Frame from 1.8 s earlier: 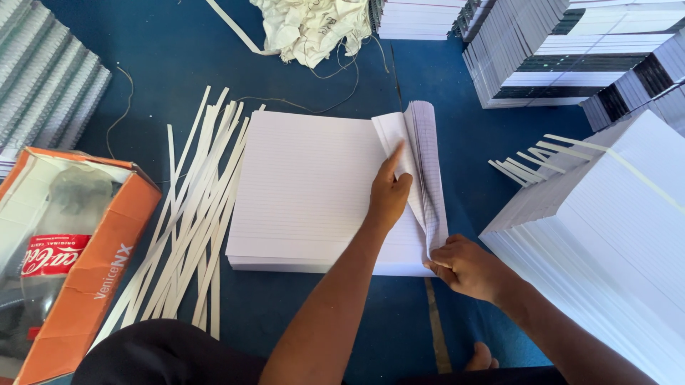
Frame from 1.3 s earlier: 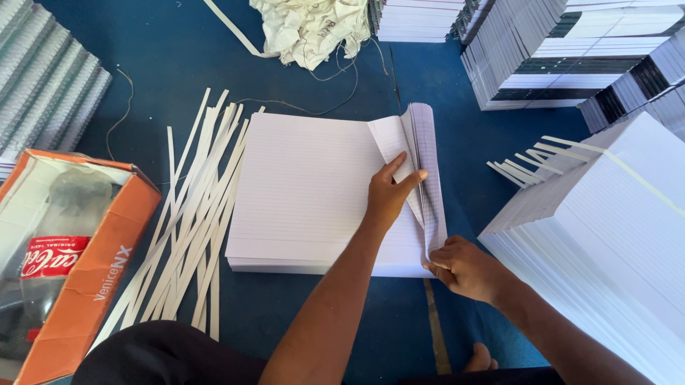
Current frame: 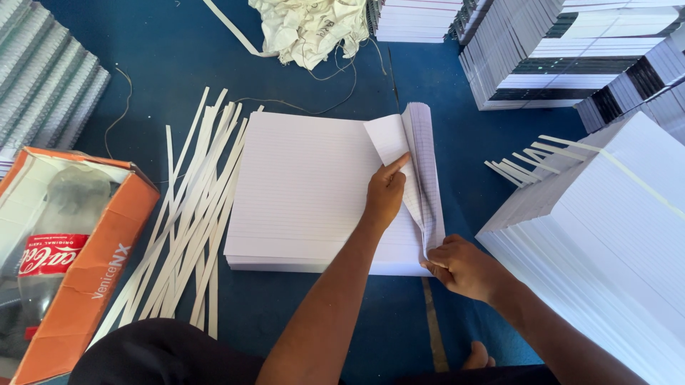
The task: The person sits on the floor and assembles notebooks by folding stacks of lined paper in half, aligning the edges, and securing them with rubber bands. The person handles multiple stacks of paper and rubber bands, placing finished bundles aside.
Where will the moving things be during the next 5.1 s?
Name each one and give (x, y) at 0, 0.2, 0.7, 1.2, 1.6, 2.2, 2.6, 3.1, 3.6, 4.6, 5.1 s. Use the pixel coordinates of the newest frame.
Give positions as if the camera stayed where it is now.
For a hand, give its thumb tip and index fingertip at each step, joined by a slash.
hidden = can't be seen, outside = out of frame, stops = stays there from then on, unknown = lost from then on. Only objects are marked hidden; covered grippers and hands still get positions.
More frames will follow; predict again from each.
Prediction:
left hand: (403, 174)/(411, 153) (409, 166)/(407, 154) (423, 174)/(405, 157) (421, 174)/(406, 156) (412, 177)/(406, 153) (424, 171)/(406, 156) (425, 176)/(408, 157) (422, 176)/(407, 155) (414, 176)/(409, 157) (421, 172)/(407, 158) (426, 177)/(409, 158)

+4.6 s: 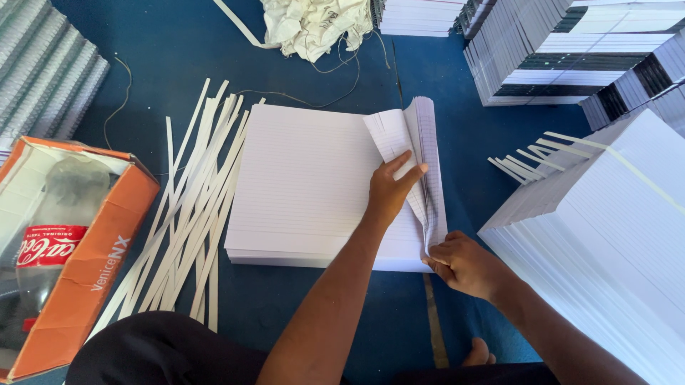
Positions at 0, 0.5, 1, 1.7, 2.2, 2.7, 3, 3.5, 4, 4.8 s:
left hand: (424, 169)/(410, 155) (428, 174)/(412, 155) (425, 175)/(411, 154) (408, 174)/(413, 147) (429, 174)/(411, 156) (426, 173)/(411, 154) (424, 173)/(413, 154) (407, 177)/(394, 136) (427, 173)/(410, 156) (423, 174)/(410, 154)

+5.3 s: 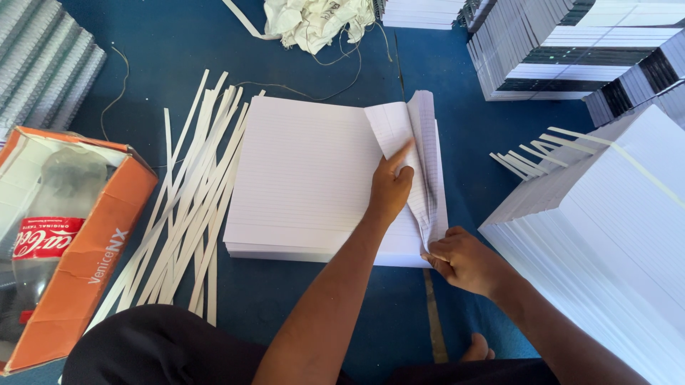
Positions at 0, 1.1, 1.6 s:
left hand: (409, 168)/(415, 141) (429, 169)/(412, 147) (429, 168)/(414, 146)

